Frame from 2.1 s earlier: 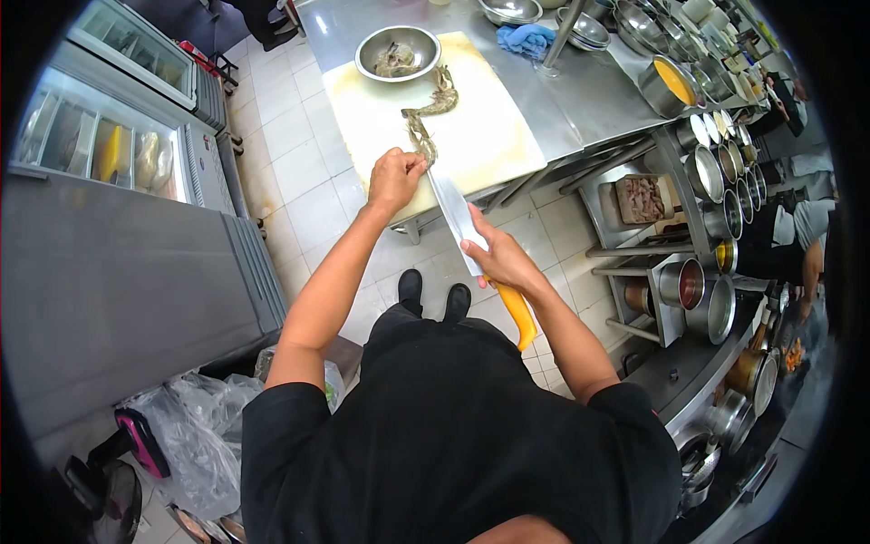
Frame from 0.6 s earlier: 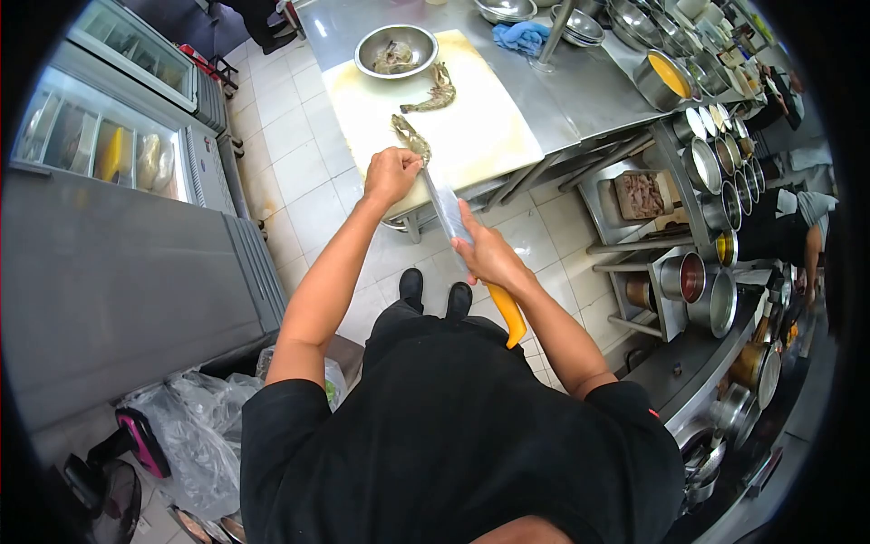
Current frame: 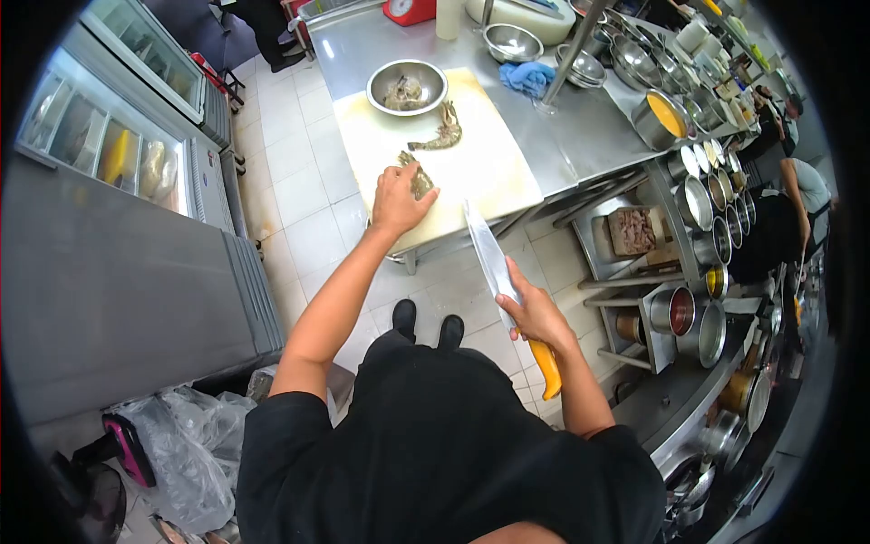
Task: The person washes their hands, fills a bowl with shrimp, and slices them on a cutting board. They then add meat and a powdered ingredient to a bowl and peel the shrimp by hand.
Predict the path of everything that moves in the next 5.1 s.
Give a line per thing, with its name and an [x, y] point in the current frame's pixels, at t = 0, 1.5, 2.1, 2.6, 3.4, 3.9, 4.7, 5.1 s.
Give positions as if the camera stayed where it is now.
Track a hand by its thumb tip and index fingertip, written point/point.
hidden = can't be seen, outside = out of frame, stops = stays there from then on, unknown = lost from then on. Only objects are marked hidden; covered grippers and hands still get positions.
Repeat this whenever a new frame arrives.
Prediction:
large knife with orange handle: [514, 299] [511, 275] [522, 289] [519, 298] [522, 294] [517, 291] [533, 282] [534, 279]
whole raw shrimp: [417, 177] [431, 152] stops
whole raw shrimp: hidden [398, 61] [442, 183] [445, 184] [458, 183] stops
left hand: [427, 191]/[419, 174] [395, 58]/[388, 44] [427, 204]/[426, 190] [439, 205]/[434, 190] [443, 200]/[447, 191] stops
right hand: [500, 301]/[507, 262] [499, 277]/[516, 245] [509, 287]/[516, 254] [505, 294]/[508, 260] [508, 295]/[512, 262] [504, 293]/[508, 258] [518, 278]/[513, 246] [516, 276]/[510, 243]

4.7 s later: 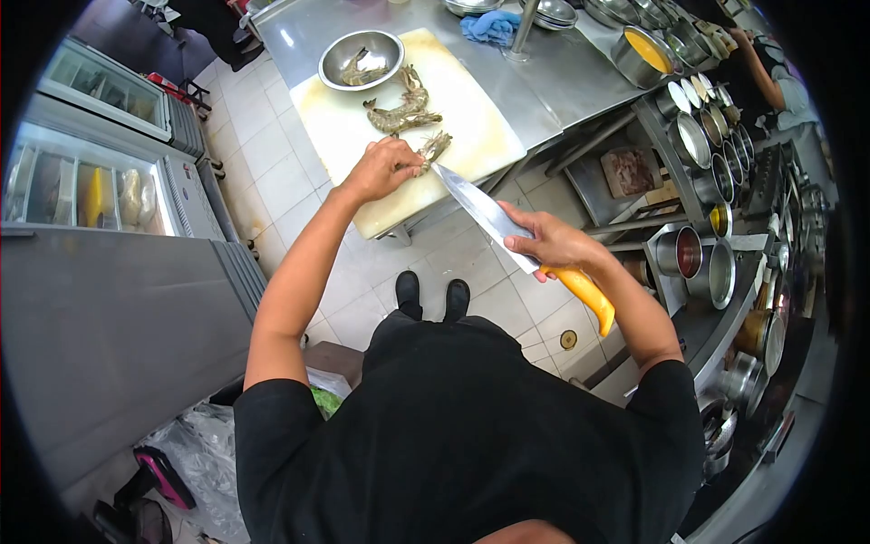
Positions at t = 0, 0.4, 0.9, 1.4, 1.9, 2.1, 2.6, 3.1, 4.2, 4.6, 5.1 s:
large knife with orange handle: [525, 246] [526, 243] [501, 246] [485, 246] [489, 252] [490, 251] [482, 252] [478, 260] [473, 270] [463, 274] [501, 272]
whole raw shrimp: [431, 151] [434, 152] [423, 145] [421, 139] [419, 140] [418, 140] [410, 144] [407, 144] [403, 150] stops
left hand: [417, 173]/[421, 165] [417, 172]/[422, 165] [412, 167]/[414, 157] [414, 162]/[412, 156] [408, 167]/[409, 159] [409, 168]/[409, 161] [403, 170]/[401, 164] [406, 173]/[405, 168] [406, 181]/[403, 178] [403, 180]/[400, 177] [411, 178]/[414, 156]
right hand: [507, 245]/[499, 209] [505, 243]/[495, 207] [482, 240]/[480, 203] [470, 239]/[471, 202] [473, 242]/[473, 206] [471, 245]/[470, 209] [463, 242]/[465, 207] [460, 250]/[461, 214] [457, 263]/[460, 225] [452, 269]/[456, 227] [489, 275]/[495, 232]

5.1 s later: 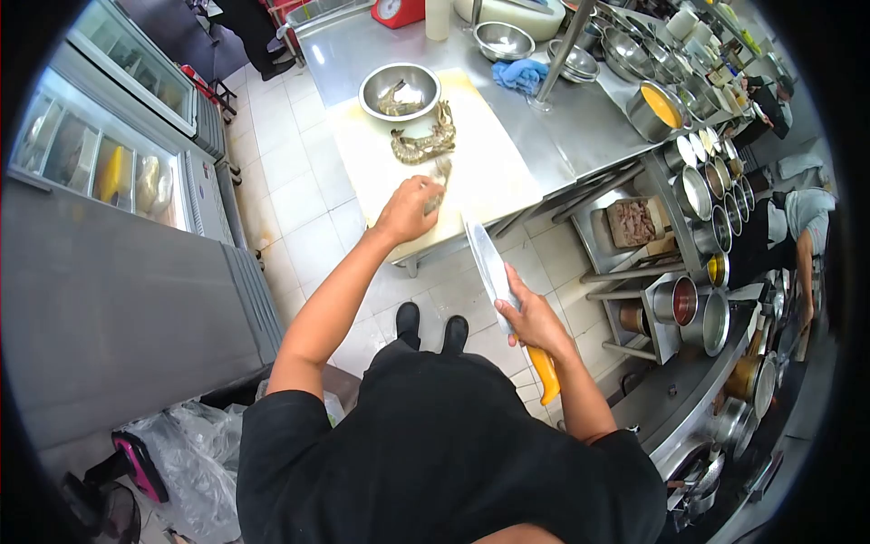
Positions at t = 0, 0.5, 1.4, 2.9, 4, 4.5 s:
large knife with orange handle: [511, 306] [514, 289] [519, 276] [515, 291] [509, 292] [505, 293]
whole raw shrimp: [438, 185] [421, 163] stops
whole raw shrimp: hidden hidden [404, 102] [460, 181] [456, 180] [449, 180]
left hand: [435, 210]/[440, 190] [418, 133]/[424, 121] [413, 84]/[408, 88] [440, 198]/[445, 190] [440, 198]/[444, 189] [434, 204]/[436, 195]
right hand: [501, 308]/[509, 269] [504, 288]/[516, 255] [513, 277]/[527, 244] [505, 288]/[507, 254] [493, 286]/[496, 251] [489, 283]/[491, 247]

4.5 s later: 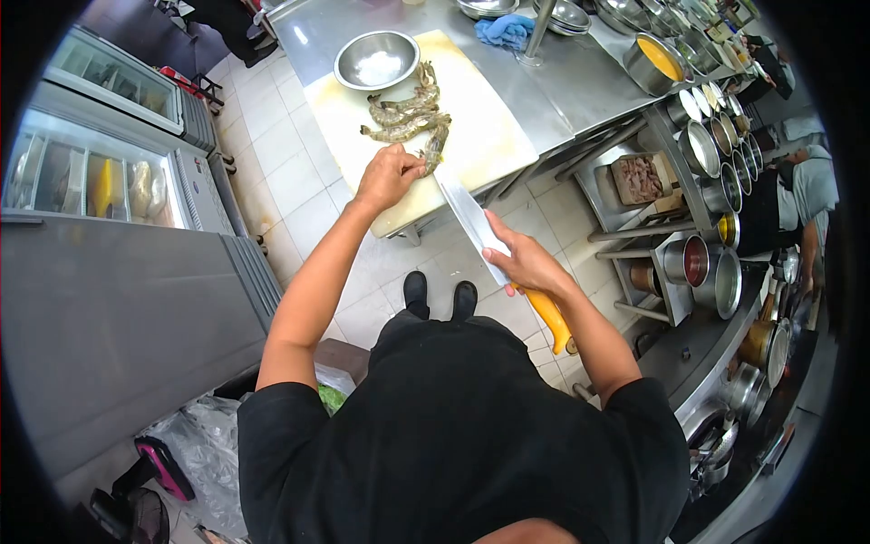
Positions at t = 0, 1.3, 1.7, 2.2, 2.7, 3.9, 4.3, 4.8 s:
large knife with orange handle: [503, 261] [488, 269] [482, 277] [479, 278] [523, 241] [342, 374] [402, 350] [484, 95]
whole raw shrimp: [434, 146] [421, 156] [418, 156] [418, 155] [411, 140] stops
left hand: [421, 172]/[423, 162] [416, 184]/[411, 182] [415, 183]/[410, 182] [413, 185]/[409, 183] [405, 160]/[392, 144] [433, 443]/[430, 444] [432, 448]/[430, 447] [364, 371]/[367, 376]
right hand: [484, 252]/[486, 213] [470, 260]/[472, 220] [466, 267]/[469, 229] [468, 275]/[470, 234] [512, 234]/[512, 228] [346, 383]/[337, 385] [400, 363]/[393, 357] [494, 124]/[496, 107]

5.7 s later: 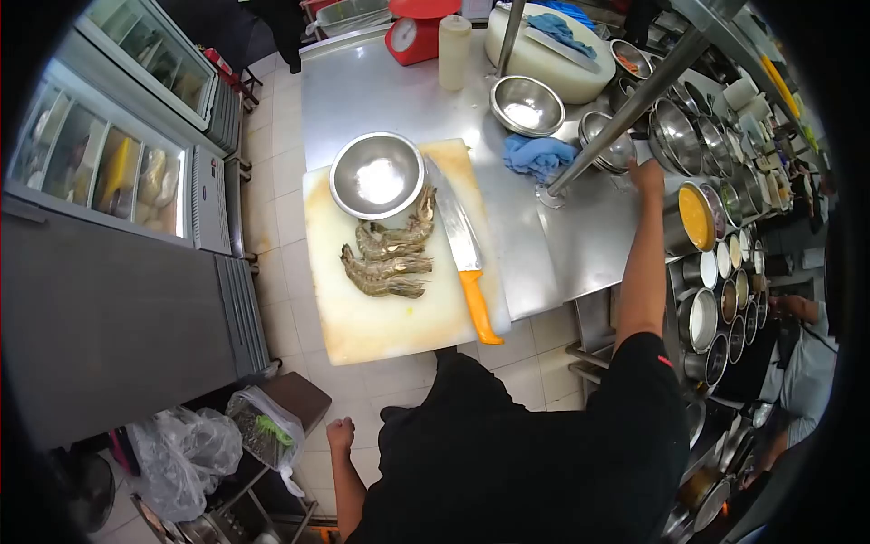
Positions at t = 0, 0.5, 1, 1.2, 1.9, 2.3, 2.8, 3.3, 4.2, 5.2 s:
small steel mixing bowl: [608, 140] [613, 140] [500, 297] [305, 453] outside outside outside outside outside outside
left hand: [347, 419]/[351, 427] [359, 403]/[364, 410] [370, 435]/[370, 431] [373, 490]/[374, 489] outside outside outside outside outside outside
right hand: [623, 159]/[636, 170] [643, 152]/[646, 153] [550, 300]/[558, 299] [302, 452]/[300, 450] outside outside outside stops

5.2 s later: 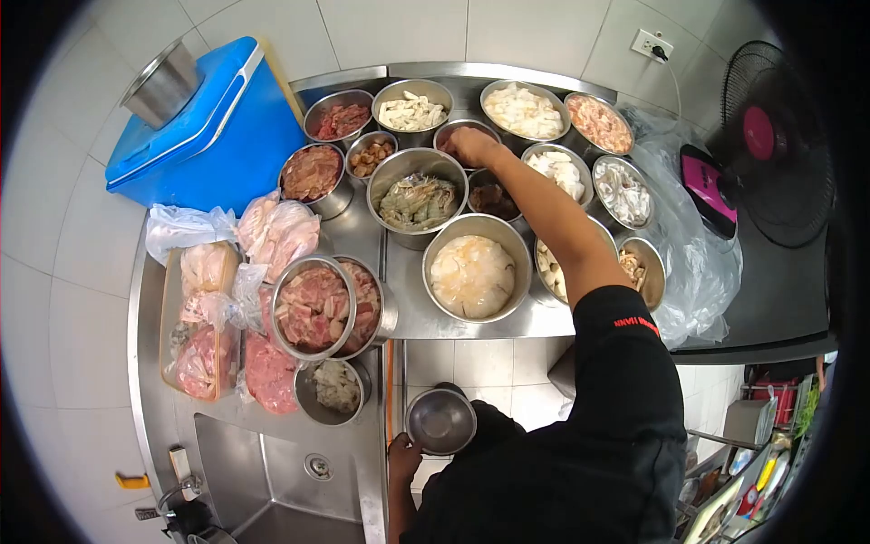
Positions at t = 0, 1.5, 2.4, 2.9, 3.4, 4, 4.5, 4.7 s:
small steel mixing bowl: [440, 422] [486, 381] [547, 419] [539, 353] [522, 327] [505, 391] [612, 474] [634, 496]
handful of pink minced meat: [453, 148] [483, 378] [546, 437] [534, 366] [525, 341] [506, 401] [607, 480] [629, 502]
left hand: [422, 442]/[413, 448] [456, 406]/[452, 411] [519, 442]/[518, 441] [515, 383]/[514, 385] [500, 361]/[501, 363] [481, 430]/[481, 426] [593, 484]/[595, 480] [626, 497]/[628, 495]
right hand: [453, 156]/[446, 153] [503, 368]/[487, 360] [561, 426]/[553, 422] [548, 360]/[534, 357] [577, 284]/[560, 285] [529, 164]/[524, 160] [707, 455]/[693, 461] [713, 503]/[702, 507]

